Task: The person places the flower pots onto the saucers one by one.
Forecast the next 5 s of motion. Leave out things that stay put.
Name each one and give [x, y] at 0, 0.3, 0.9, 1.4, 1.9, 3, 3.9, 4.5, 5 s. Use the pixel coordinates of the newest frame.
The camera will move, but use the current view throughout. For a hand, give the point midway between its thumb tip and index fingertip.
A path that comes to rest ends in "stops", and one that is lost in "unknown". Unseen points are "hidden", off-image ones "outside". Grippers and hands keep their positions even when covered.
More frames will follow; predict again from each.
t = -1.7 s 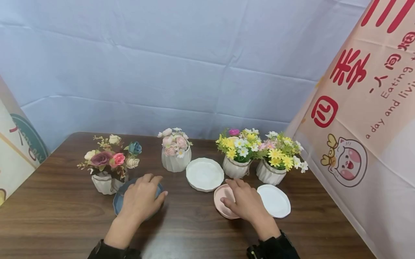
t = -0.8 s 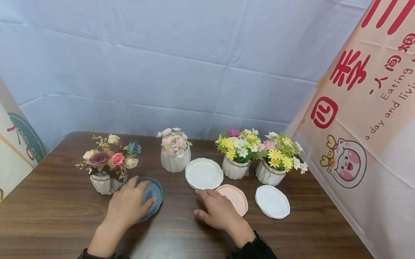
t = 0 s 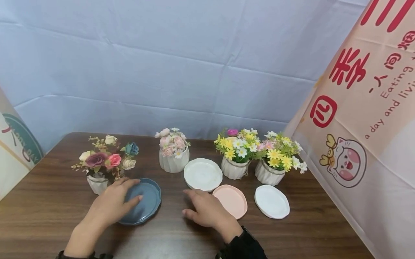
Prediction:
left hand: [147, 189] [139, 189] [127, 193] [116, 202] [95, 184] [105, 178] [109, 181] [109, 182] [103, 174]
right hand: [188, 201] [183, 201] [174, 203] [167, 207] stops

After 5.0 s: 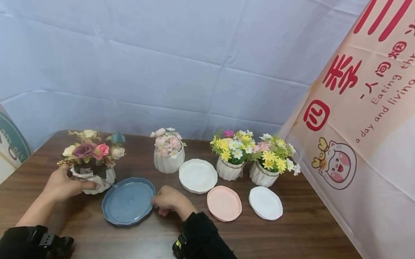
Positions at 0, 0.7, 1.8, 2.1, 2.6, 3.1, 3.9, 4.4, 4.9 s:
white pot with multicolored roses: [93, 164] [98, 165] [127, 186] [132, 188] [132, 190] [133, 190] [130, 190] [120, 188] [112, 184]
blue saucer: [129, 201] [130, 202] [131, 206] [130, 207] [130, 207] [131, 207] [129, 207] [121, 204] [112, 202]
left hand: [95, 174] [102, 175] [133, 190] [134, 193] [135, 195] [134, 194] [135, 195] [126, 195] [115, 195]
right hand: [161, 205] [162, 205] [162, 206] [162, 206] [161, 206] [163, 208] [162, 207] [153, 206] [146, 203]

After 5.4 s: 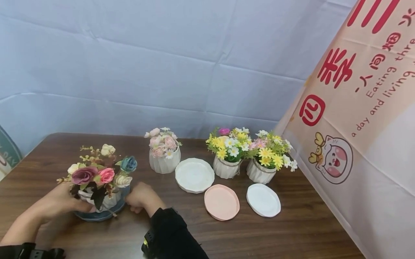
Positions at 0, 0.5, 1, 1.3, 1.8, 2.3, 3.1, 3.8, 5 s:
left hand: [100, 195] [99, 193] [100, 193] [101, 193] [102, 192] [96, 191] [83, 203] [101, 216] [135, 210]
right hand: [136, 203] [133, 202] [132, 201] [132, 201] [132, 201] [132, 201] [135, 201] [151, 197] [167, 192]

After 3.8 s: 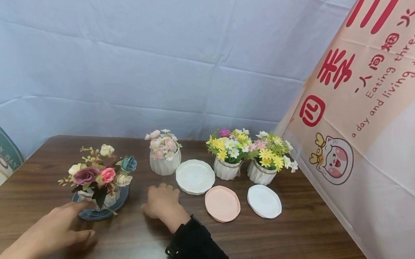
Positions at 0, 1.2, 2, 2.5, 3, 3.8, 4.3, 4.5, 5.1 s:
left hand: [102, 218] [136, 212] [149, 205] [155, 194] [161, 186] [164, 168] [162, 161] [163, 159] [164, 153]
right hand: [151, 198] [168, 193] [182, 191] [193, 189] [200, 186] [210, 179] [214, 180] [215, 183] [220, 180]

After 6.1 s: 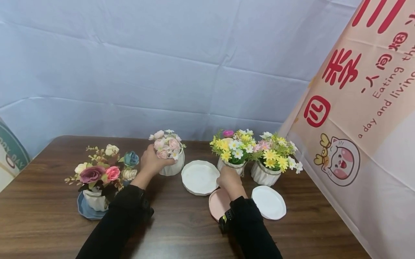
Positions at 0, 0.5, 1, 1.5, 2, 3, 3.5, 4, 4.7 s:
large white saucer: [200, 178] [201, 178] [200, 178] [200, 177] [200, 182] [177, 194] [168, 195] [165, 195] [164, 195]
right hand: [226, 180] [226, 180] [225, 181] [227, 180] [228, 181] [209, 187] [200, 188] [195, 190] [192, 193]

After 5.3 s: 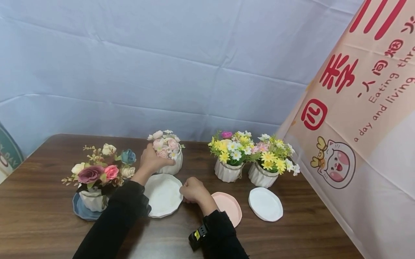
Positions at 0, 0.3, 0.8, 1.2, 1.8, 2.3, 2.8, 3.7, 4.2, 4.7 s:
white pot with pale pink flowers: [167, 153] [166, 153] [166, 151] [165, 147] [168, 156] [166, 164] [163, 172] [160, 183] stops
left hand: [168, 152] [168, 152] [168, 148] [168, 145] [171, 153] [170, 160] [165, 170] [161, 181] stops

